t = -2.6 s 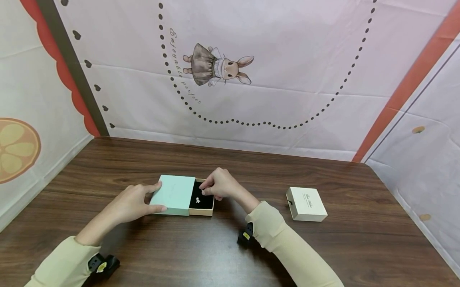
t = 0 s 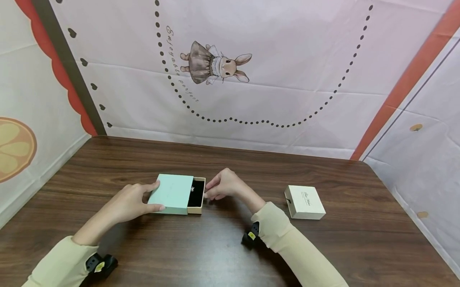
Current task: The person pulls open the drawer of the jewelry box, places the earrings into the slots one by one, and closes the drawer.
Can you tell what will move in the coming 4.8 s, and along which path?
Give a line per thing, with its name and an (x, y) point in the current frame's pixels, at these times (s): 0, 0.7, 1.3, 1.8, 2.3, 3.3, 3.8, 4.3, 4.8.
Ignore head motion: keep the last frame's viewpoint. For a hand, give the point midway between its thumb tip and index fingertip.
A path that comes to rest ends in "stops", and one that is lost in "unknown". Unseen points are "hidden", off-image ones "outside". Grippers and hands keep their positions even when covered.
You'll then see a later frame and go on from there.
left hand: (159, 194) (159, 194) (159, 194) (159, 194) (159, 194) (160, 188) (180, 183) (204, 182) (226, 181)
right hand: (202, 194) (197, 194) (193, 194) (190, 194) (188, 194) (199, 188) (224, 177) (252, 170) (278, 170)

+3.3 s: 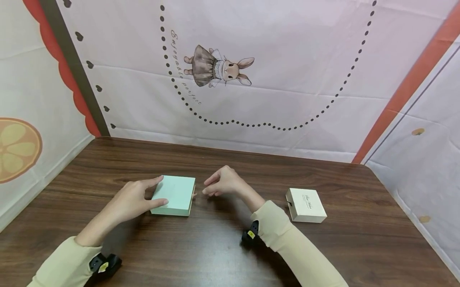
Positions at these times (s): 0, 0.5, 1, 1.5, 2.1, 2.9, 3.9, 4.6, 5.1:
left hand: (162, 189) (182, 184) (206, 184) (228, 183) (246, 182) (269, 187) (285, 196) (290, 201) (291, 202)
right hand: (201, 190) (226, 179) (254, 172) (279, 172) (297, 175) (309, 183) (309, 193) (310, 197) (310, 197)

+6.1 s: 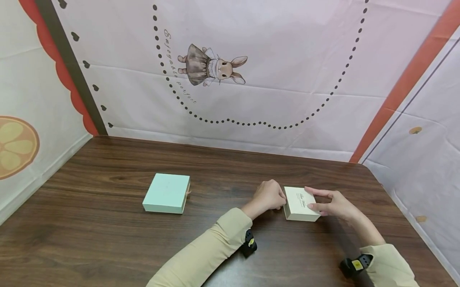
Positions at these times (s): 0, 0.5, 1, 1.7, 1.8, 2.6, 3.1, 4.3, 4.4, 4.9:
left hand: (282, 203) (280, 204) (277, 204) (273, 204) (273, 204) (267, 203) (262, 203) (255, 204) stops

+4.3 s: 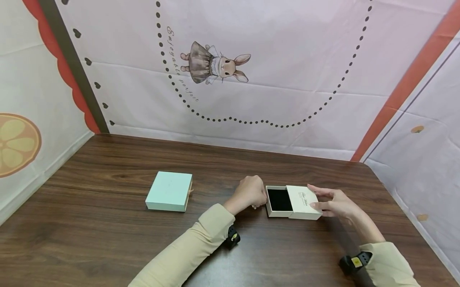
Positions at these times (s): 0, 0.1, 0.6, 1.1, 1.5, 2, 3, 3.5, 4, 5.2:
small pearl earring: (255, 207) (255, 207) (255, 207) (255, 207) (255, 207) (254, 208) (254, 208) (254, 207) (254, 204) (258, 197)
left hand: (258, 202) (257, 202) (259, 199) (256, 202) (249, 208) (249, 208) (251, 209) (248, 208) (249, 202) (260, 201)

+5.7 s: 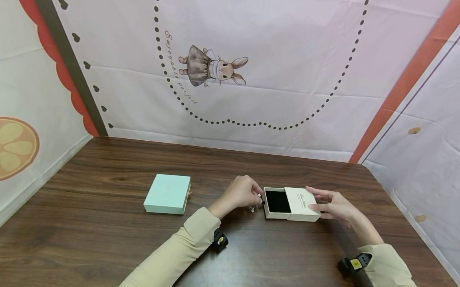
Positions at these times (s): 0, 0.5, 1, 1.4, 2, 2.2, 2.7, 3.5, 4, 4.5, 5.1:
small pearl earring: (259, 196) (264, 195) (272, 193) (276, 195) (280, 197) stops
left hand: (257, 198) (263, 198) (271, 196) (276, 198) (280, 201) (281, 201) (283, 203) (281, 205) (281, 207) (281, 207) (280, 204)

